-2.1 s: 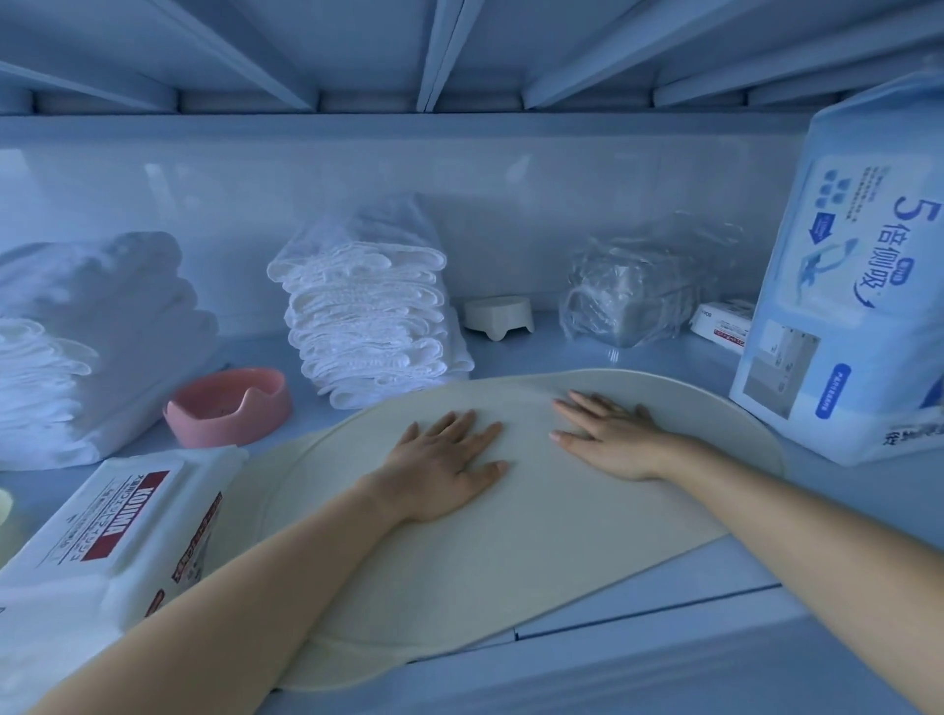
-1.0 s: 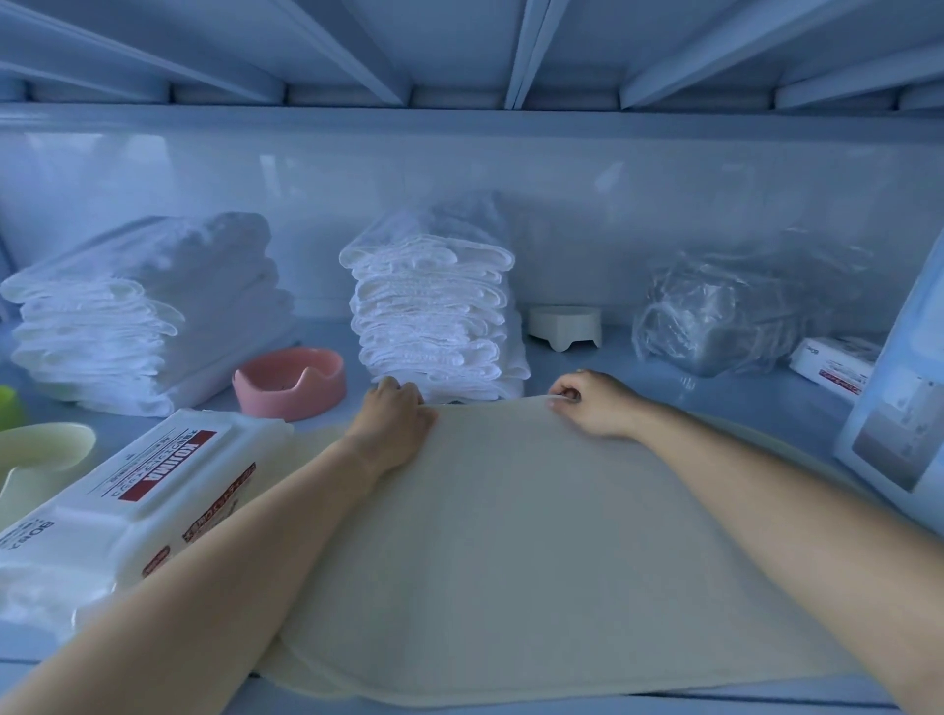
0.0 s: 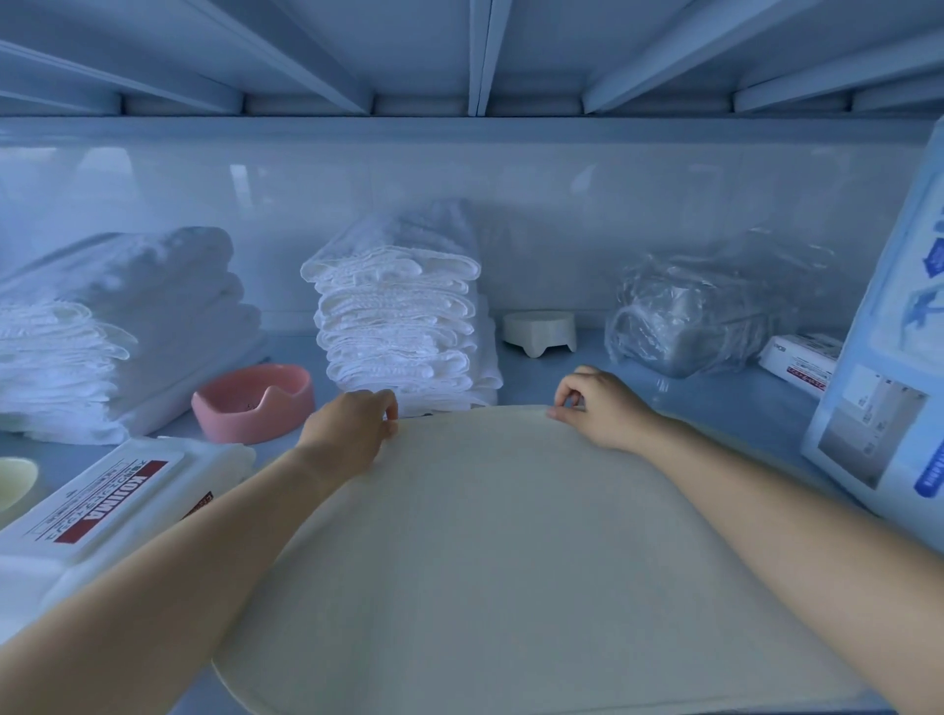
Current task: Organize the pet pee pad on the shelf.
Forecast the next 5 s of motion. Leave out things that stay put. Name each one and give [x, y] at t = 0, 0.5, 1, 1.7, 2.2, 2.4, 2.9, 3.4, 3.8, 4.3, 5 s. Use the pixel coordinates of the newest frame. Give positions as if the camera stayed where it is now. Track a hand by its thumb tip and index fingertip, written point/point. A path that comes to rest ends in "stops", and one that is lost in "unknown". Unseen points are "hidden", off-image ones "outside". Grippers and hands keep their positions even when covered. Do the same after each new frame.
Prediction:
beige pet mat: [509, 553] [508, 557] [520, 552] [516, 556] [518, 552] [513, 546] [534, 555] [585, 502] stops
white pet bowl: [538, 330] [538, 330] [538, 330] [538, 330] [538, 330] [538, 330] [538, 330] [538, 330] [548, 331] [539, 330] [568, 351]
left hand: [390, 411]/[389, 412] [382, 413]/[383, 419] [373, 410]/[381, 414] [368, 415]/[382, 416] [373, 418]/[380, 418] [356, 414]/[373, 413] [461, 401]/[464, 389] [529, 349]/[533, 336] [535, 334]/[534, 317] [528, 349]/[523, 323] [571, 375]/[565, 335]
right hand: [548, 414]/[560, 409] [543, 403]/[552, 409] [562, 396]/[565, 404] [565, 407]/[569, 417] [577, 413]/[586, 417] [571, 401]/[577, 404] [567, 417]/[562, 409] [586, 369]/[585, 353] [575, 353]/[573, 330] [561, 352]/[557, 315] [591, 370]/[589, 337]

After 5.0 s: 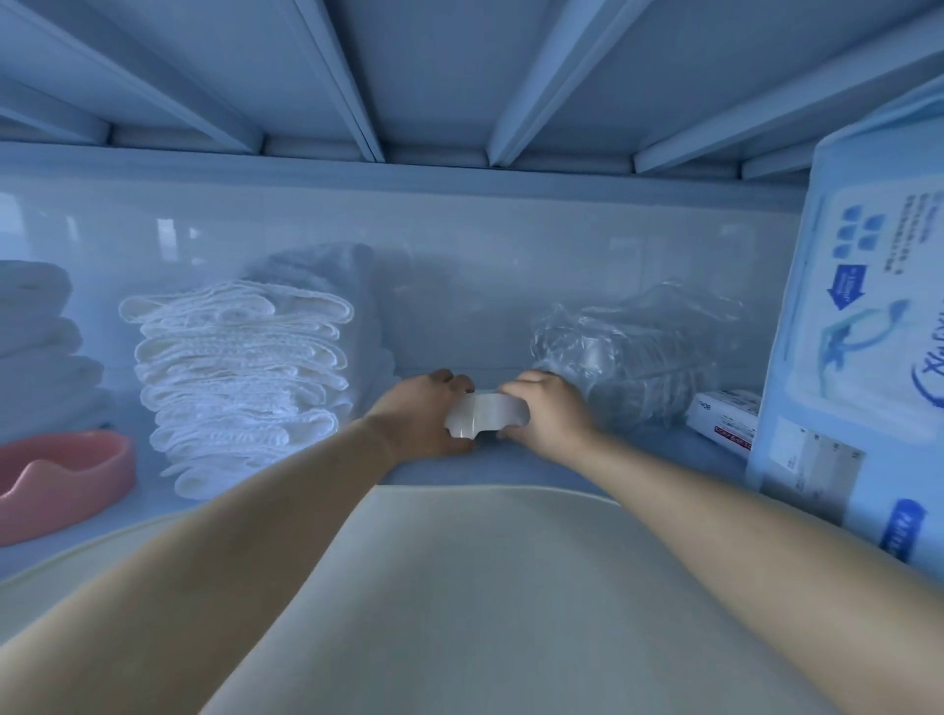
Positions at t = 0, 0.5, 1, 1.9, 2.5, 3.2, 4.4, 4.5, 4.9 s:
clear plastic bag with contents: [619, 361] [619, 361] [619, 361] [619, 361] [619, 361] [619, 361] [574, 380] [575, 382] [585, 378]
left hand: [473, 439]/[469, 391] [472, 386]/[467, 350] [406, 390]/[452, 337] [460, 397]/[468, 366] [474, 453]/[465, 454] [472, 443]/[483, 428] [542, 363]/[565, 319] [541, 372]/[567, 328] [554, 366]/[580, 327]
right hand: [499, 432]/[498, 395] [501, 404]/[502, 364] [511, 392]/[503, 371] [513, 387]/[483, 369] [520, 403]/[529, 405] [507, 443]/[513, 421] [610, 386]/[603, 347] [612, 386]/[600, 346] [626, 387]/[620, 335]

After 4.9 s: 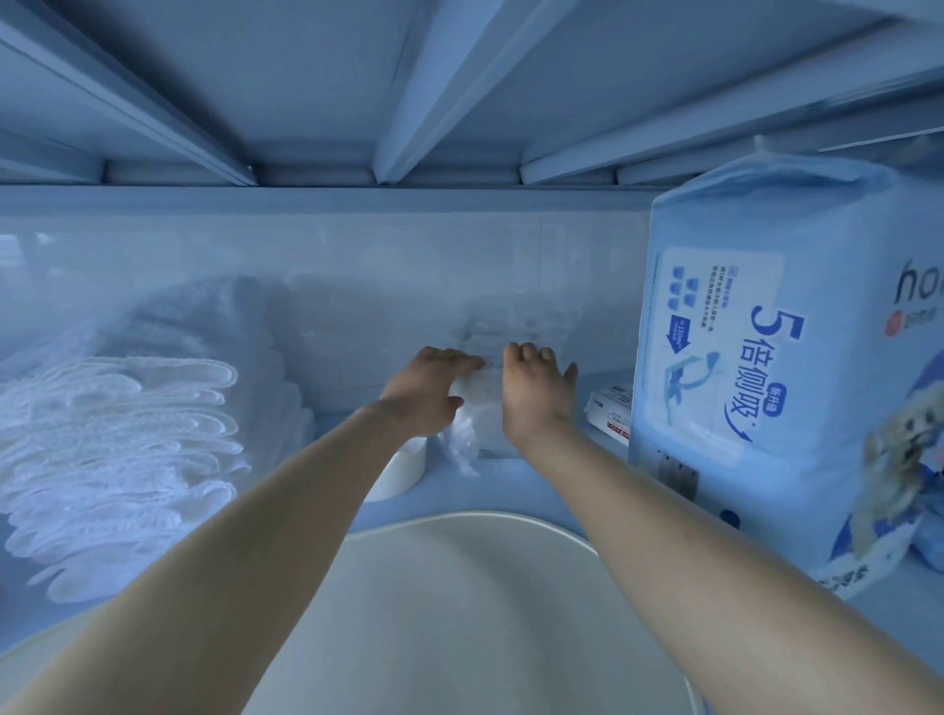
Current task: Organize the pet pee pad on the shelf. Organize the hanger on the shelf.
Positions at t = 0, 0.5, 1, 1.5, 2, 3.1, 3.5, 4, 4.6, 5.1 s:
clear plastic bag with contents: [490, 395] [489, 391] [509, 362] stops
left hand: [458, 392]/[479, 350] [457, 411]/[472, 353] [434, 436]/[444, 382] [441, 516]/[455, 469] [771, 647]/[792, 570] outside [936, 374]/[921, 353] [826, 379]/[809, 361] [776, 394]/[755, 372] [737, 391]/[721, 371]
right hand: [524, 406]/[516, 356] [510, 418]/[510, 362] [489, 446]/[482, 376] [497, 530]/[503, 482] [860, 644]/[860, 561] outside outside [868, 351]/[839, 329] [827, 360]/[794, 337] [799, 358]/[771, 340]

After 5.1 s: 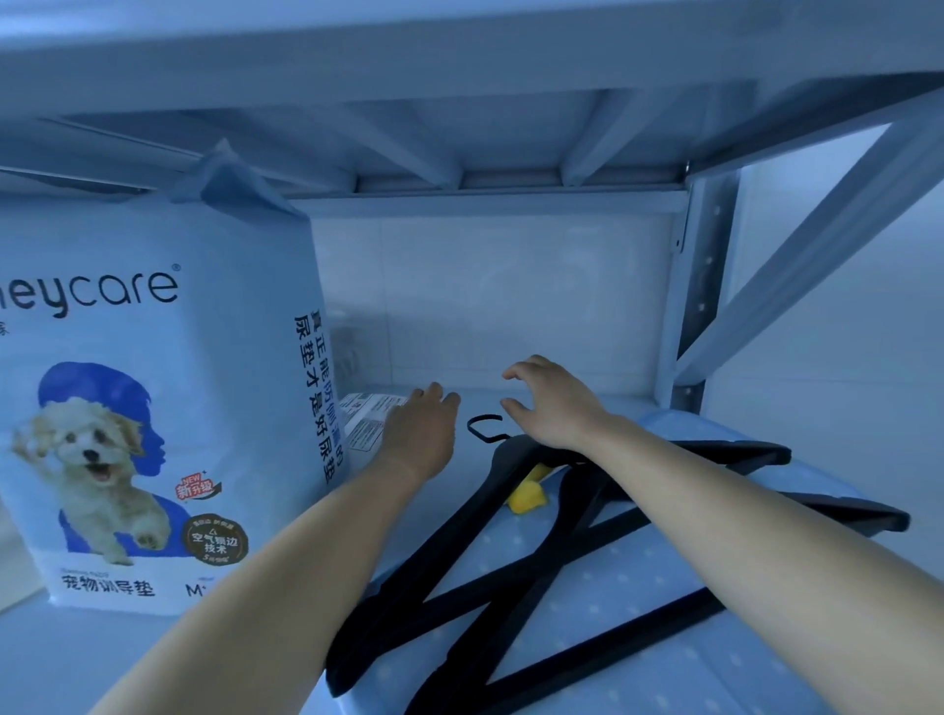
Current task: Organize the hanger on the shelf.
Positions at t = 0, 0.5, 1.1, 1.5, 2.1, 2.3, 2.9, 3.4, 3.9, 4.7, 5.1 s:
small white wipes pack: [366, 419] [370, 416] [380, 415] [436, 421] [444, 433] [443, 429] [452, 404] [447, 404] [449, 400] [452, 407] [448, 412]
left hand: [443, 421]/[451, 397] [410, 439]/[421, 417] [421, 452]/[413, 420] [474, 452]/[454, 398] [424, 473]/[436, 426] [421, 446]/[430, 421] [430, 384]/[426, 367] [402, 356]/[435, 324] [431, 414]/[441, 347] [429, 449]/[441, 415] [410, 456]/[421, 409]
right hand: [501, 396]/[503, 370] [531, 398]/[531, 373] [527, 415]/[527, 407] [541, 418]/[542, 407] [460, 453]/[457, 424] [458, 459]/[452, 420] [460, 414]/[454, 384] [459, 356]/[461, 333] [476, 378]/[465, 334] [506, 391]/[486, 384] [493, 406]/[492, 404]

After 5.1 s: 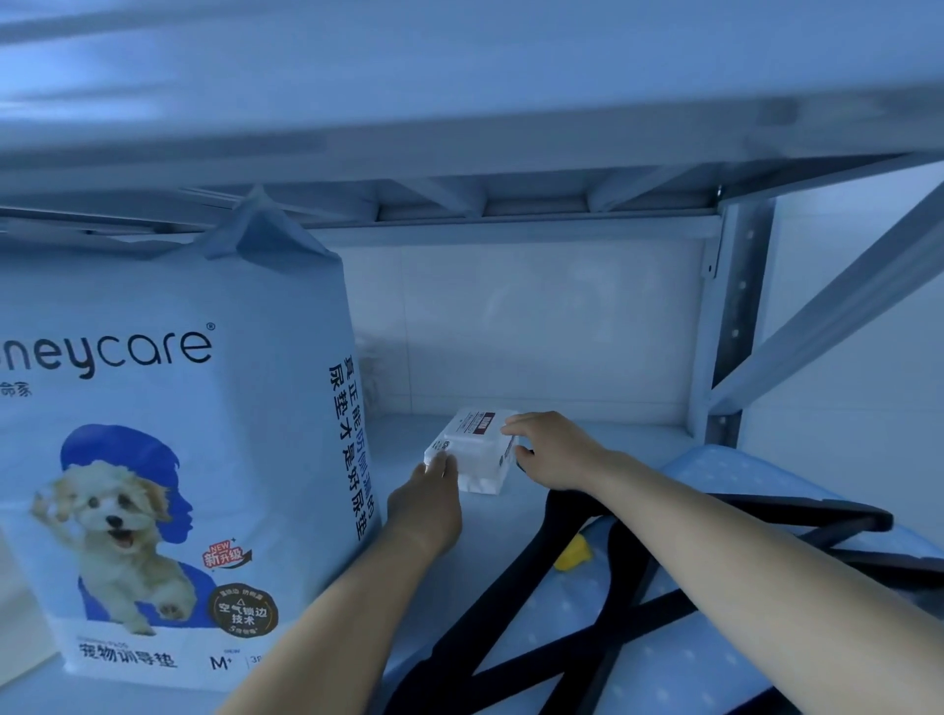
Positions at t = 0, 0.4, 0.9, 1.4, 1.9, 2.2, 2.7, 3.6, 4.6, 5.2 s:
black clothes hanger: [568, 519] [568, 519] [584, 528] [568, 550] [623, 601] [609, 619] [609, 619] [603, 621] [641, 660] outside
black clothes hanger: [631, 560] [631, 560] [631, 560] [624, 592] [670, 624] [623, 645] [623, 645] [603, 666] [645, 714] outside
folded blue polka-dot pee pad: [679, 649] [679, 649] [679, 649] [679, 649] [679, 649] [679, 649] [679, 649] outside outside outside
left hand: [438, 498]/[448, 447] [484, 483]/[476, 441] [565, 535]/[560, 526] [532, 582]/[539, 595] [596, 636]/[587, 675] outside outside outside outside unknown
right hand: [525, 445]/[523, 440] [558, 438]/[541, 418] [594, 479]/[576, 462] [636, 588]/[627, 559] [731, 684]/[713, 671] outside outside outside/[565, 689] outside outside

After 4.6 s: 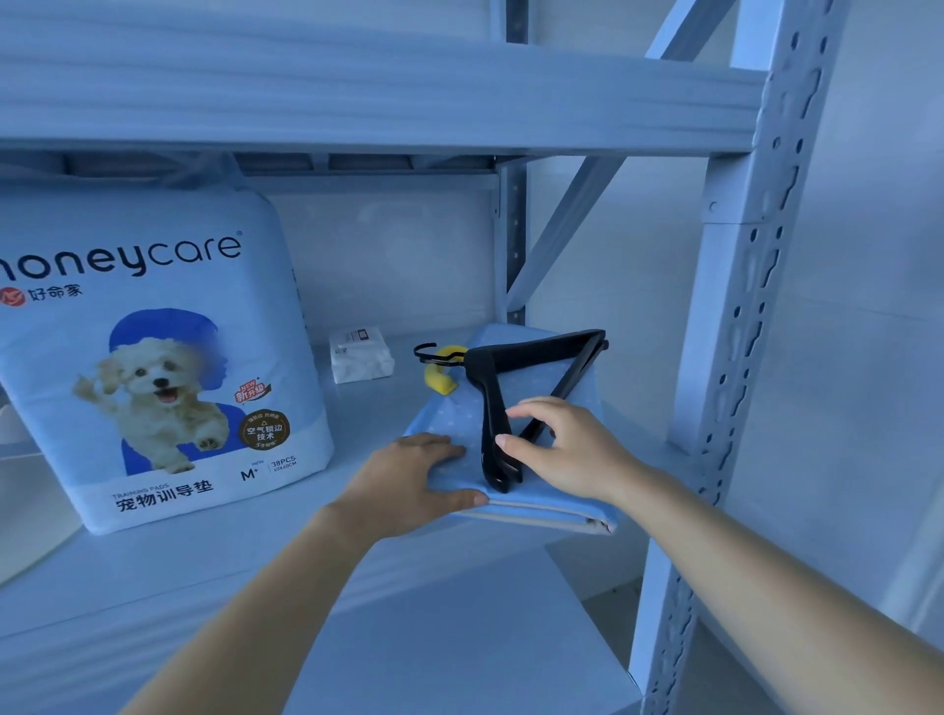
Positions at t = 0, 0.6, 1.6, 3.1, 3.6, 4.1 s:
black clothes hanger: [491, 366] [536, 380] [526, 365] [535, 373] [545, 375] [522, 374]
black clothes hanger: [496, 379] [543, 395] [538, 372] [538, 393] [548, 396] [524, 394]
folded blue polka-dot pee pad: [509, 442] [530, 437] [549, 456] [577, 449] [573, 455] [539, 459]
left hand: [486, 495]/[468, 438] [611, 510]/[550, 466] [568, 426]/[573, 431] [585, 464]/[585, 453] [574, 472]/[576, 458] [543, 464]/[547, 454]
right hand: [497, 434]/[502, 409] [599, 482]/[615, 469] [621, 467]/[607, 441] [661, 454]/[642, 407] [659, 461]/[641, 411] [620, 428]/[610, 391]

